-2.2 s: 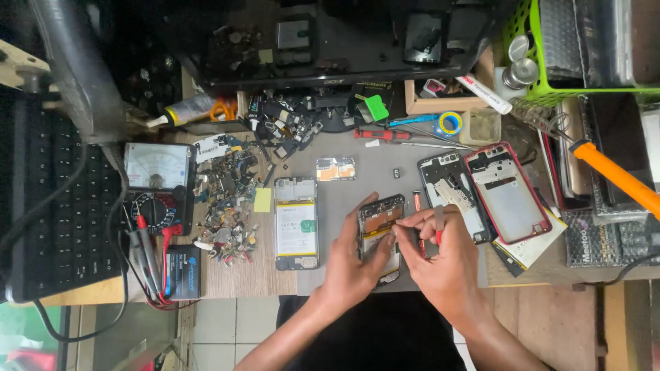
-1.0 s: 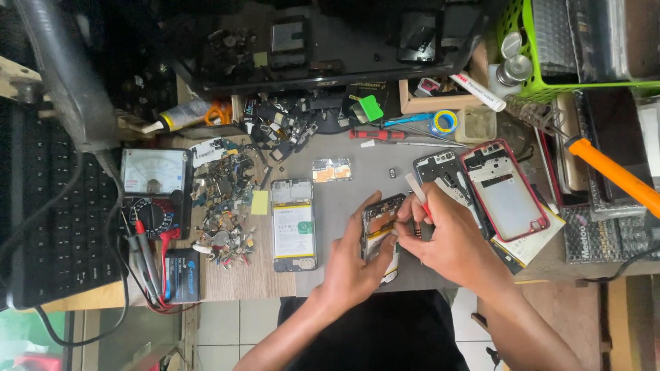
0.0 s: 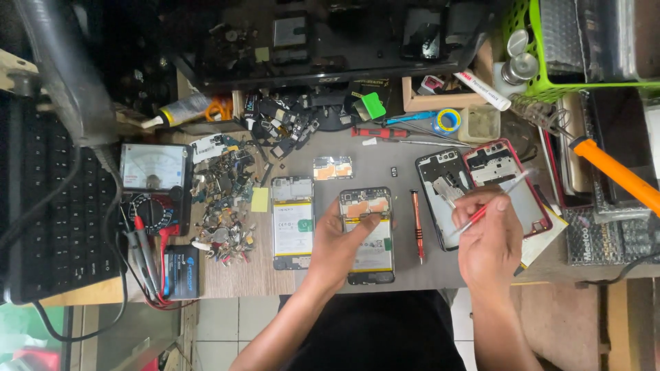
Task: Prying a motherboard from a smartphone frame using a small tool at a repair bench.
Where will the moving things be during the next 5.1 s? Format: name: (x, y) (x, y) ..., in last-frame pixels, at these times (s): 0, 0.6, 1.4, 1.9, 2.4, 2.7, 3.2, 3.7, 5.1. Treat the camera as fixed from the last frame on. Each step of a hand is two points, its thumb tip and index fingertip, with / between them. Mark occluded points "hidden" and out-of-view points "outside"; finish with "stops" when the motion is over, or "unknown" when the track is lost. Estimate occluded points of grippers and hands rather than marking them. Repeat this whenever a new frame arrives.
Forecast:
red and white pry tool: (481, 212) (463, 204) (432, 220) (453, 204) (453, 202) (451, 201) (447, 199) (452, 196) (423, 207)
left hand: (379, 218)/(364, 193) (377, 216)/(371, 199) (377, 216)/(372, 202) (387, 227)/(383, 206) (381, 230)/(375, 210) (381, 229)/(375, 212) (378, 227)/(373, 209) (383, 233)/(374, 209) (385, 238)/(375, 206)
right hand: (509, 203)/(462, 207) (434, 200)/(450, 197) (393, 207)/(412, 205) (419, 205)/(433, 199) (418, 204)/(430, 198) (417, 205)/(430, 199) (416, 204)/(429, 198) (421, 200)/(434, 192) (395, 212)/(387, 205)

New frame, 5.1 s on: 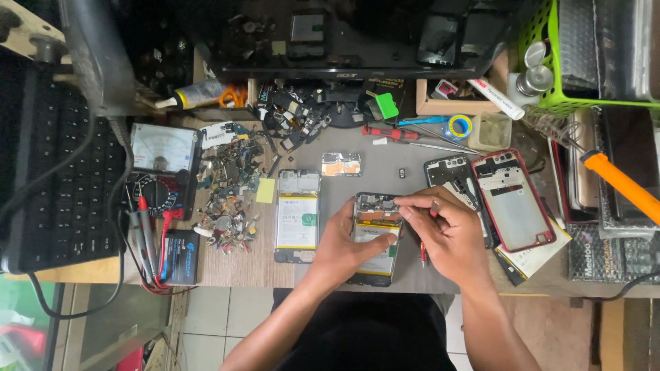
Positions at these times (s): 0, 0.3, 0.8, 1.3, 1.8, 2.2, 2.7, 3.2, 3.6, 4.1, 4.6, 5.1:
phone motherboard with copper shielding: (378, 208) (433, 187) (435, 198) (402, 216) (396, 222) (388, 232) (385, 236) (383, 238) (383, 235) (384, 235) (380, 237) (373, 233)
red and white pry tool: (433, 209) (497, 204) (497, 216) (462, 220) (454, 233) (497, 221) (460, 251) (453, 249) (440, 236) (443, 225) (434, 226) (442, 220)
left hand: (391, 238)/(383, 206) (387, 232)/(360, 187) (402, 238)/(364, 188) (392, 227)/(383, 204) (388, 227)/(384, 211) (390, 229)/(384, 207) (398, 238)/(393, 215) (397, 237)/(395, 216) (393, 239)/(394, 221) (395, 236)/(394, 218) (393, 240)/(394, 219) (388, 237)/(387, 219)
right hand: (405, 212)/(397, 204) (463, 192)/(459, 183) (461, 208)/(460, 198) (423, 223)/(423, 215) (421, 230)/(417, 223) (445, 236)/(476, 229) (410, 233)/(444, 247) (407, 233)/(438, 246) (407, 233)/(429, 241) (403, 232)/(429, 237) (407, 235)/(426, 238) (398, 239)/(432, 256)

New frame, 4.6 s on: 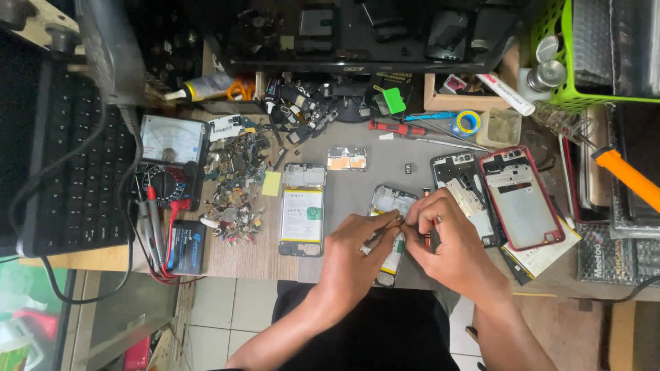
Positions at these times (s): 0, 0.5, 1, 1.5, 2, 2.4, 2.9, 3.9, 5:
phone motherboard with copper shielding: (383, 231) (376, 226) (392, 220) (394, 222) (388, 221) (388, 222) (397, 228) (403, 213) (407, 217)
red and white pry tool: (437, 221) (445, 214) (452, 209) (454, 211) (448, 214) (450, 214) (455, 213) (476, 225) (475, 226)
left hand: (395, 234)/(396, 213) (390, 231)/(389, 213) (391, 220)/(383, 196) (396, 219)/(401, 207) (393, 219)/(395, 212) (392, 221)/(397, 214) (392, 228)/(389, 200) (392, 223)/(384, 209) (396, 238)/(389, 226)
right hand: (410, 230)/(428, 232) (400, 233)/(434, 250) (411, 223)/(444, 231) (413, 218)/(446, 231) (409, 214)/(439, 235) (408, 217)/(442, 236) (414, 217)/(446, 237) (411, 234)/(451, 241) (414, 235)/(463, 241)

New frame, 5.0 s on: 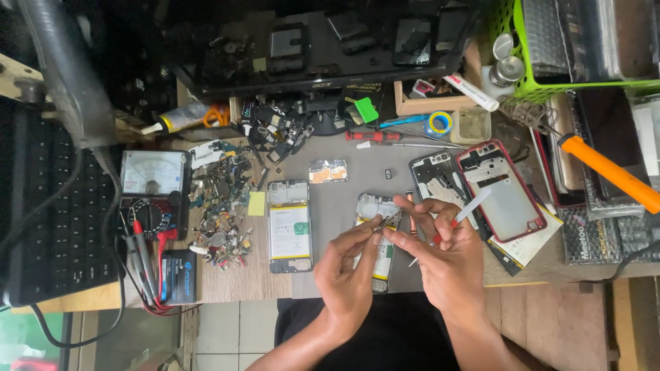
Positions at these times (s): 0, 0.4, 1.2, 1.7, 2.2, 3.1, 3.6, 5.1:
phone motherboard with copper shielding: (388, 222) (387, 223) (382, 225) (380, 223) (382, 220) (386, 216) (383, 215) (376, 232)
red and white pry tool: (454, 224) (451, 222) (440, 219) (433, 213) (434, 209) (452, 204) (441, 236) (470, 204)
small black camera module: hidden hidden hidden hidden hidden (405, 211) (400, 213) (418, 194)
left hand: (379, 243)/(370, 233) (383, 242)/(370, 229) (375, 238)/(366, 225) (373, 239)/(363, 225) (376, 237)/(366, 224) (371, 222)/(367, 215) (370, 220)/(366, 211) (369, 242)/(360, 211)
right hand: (397, 239)/(444, 239) (397, 240)/(444, 242) (399, 240)/(440, 236) (399, 234)/(429, 229) (399, 231)/(429, 225) (406, 218)/(445, 229) (384, 220)/(428, 251) (414, 207)/(455, 230)

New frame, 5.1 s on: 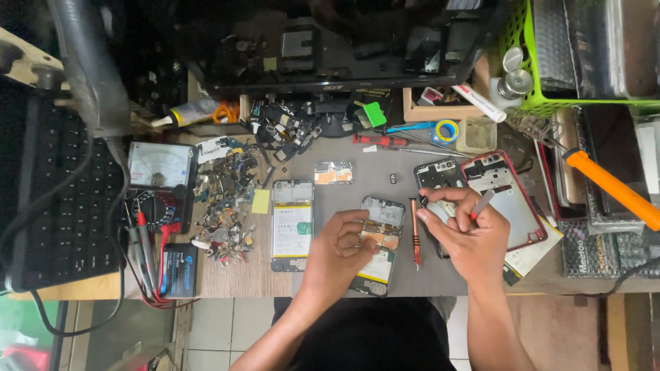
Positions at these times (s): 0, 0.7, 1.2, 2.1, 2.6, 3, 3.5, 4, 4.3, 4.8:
smartphone frame with yellow-edged battery: (377, 247) (377, 247) (377, 247) (377, 247) (377, 247) (377, 247) (377, 247) (380, 246) (385, 245) (392, 236)
phone motherboard with copper shielding: (379, 235) (370, 178) (367, 176) (393, 158) (383, 167) stops
red and white pry tool: (475, 212) (482, 220) (488, 221) (501, 223) (503, 222) (493, 218) (501, 223) (494, 220) (492, 222) (472, 216)
small black camera module: (424, 200) (432, 203) (437, 205) (450, 206) (453, 205) (443, 205) (450, 206) (446, 206) (443, 208) (424, 205)
left hand: (373, 245)/(364, 214) (359, 187)/(354, 163) (366, 188)/(354, 158) (397, 172)/(372, 155) (385, 179)/(367, 156) (376, 185)/(371, 161) (375, 208)/(363, 169) (378, 297)/(373, 244) (390, 295)/(376, 238) (368, 238)/(351, 198)
right hand: (419, 212)/(459, 237) (427, 217)/(465, 242) (437, 216)/(475, 242) (447, 217)/(481, 243) (451, 215)/(485, 241) (441, 216)/(476, 242) (448, 218)/(485, 245) (446, 219)/(486, 241) (444, 222)/(484, 244) (425, 216)/(456, 241)

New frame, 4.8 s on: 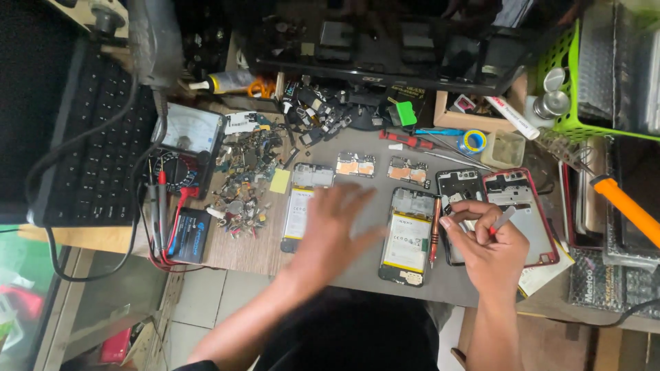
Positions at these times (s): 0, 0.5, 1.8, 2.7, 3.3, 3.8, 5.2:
phone motherboard with copper and silver shielding: (356, 165) (359, 169) (390, 142) (394, 150) (395, 148) (392, 149) (402, 152)
red and white pry tool: (495, 227) (441, 182) (446, 164) (448, 172) (448, 173) (446, 174) (451, 162)
small black camera module: (448, 209) (400, 172) (402, 141) hidden hidden hidden (407, 152)
left hand: (386, 233)/(376, 191) (351, 174)/(347, 158) (396, 154)/(398, 138) (401, 162)/(401, 142) (401, 161)/(402, 147) (398, 158)/(398, 146) (400, 166)/(397, 153)
right hand: (447, 220)/(475, 249) (402, 179)/(438, 200) (399, 150)/(437, 180) (414, 158)/(409, 149) (414, 155)/(408, 150) (413, 154)/(406, 151) (409, 165)/(413, 149)

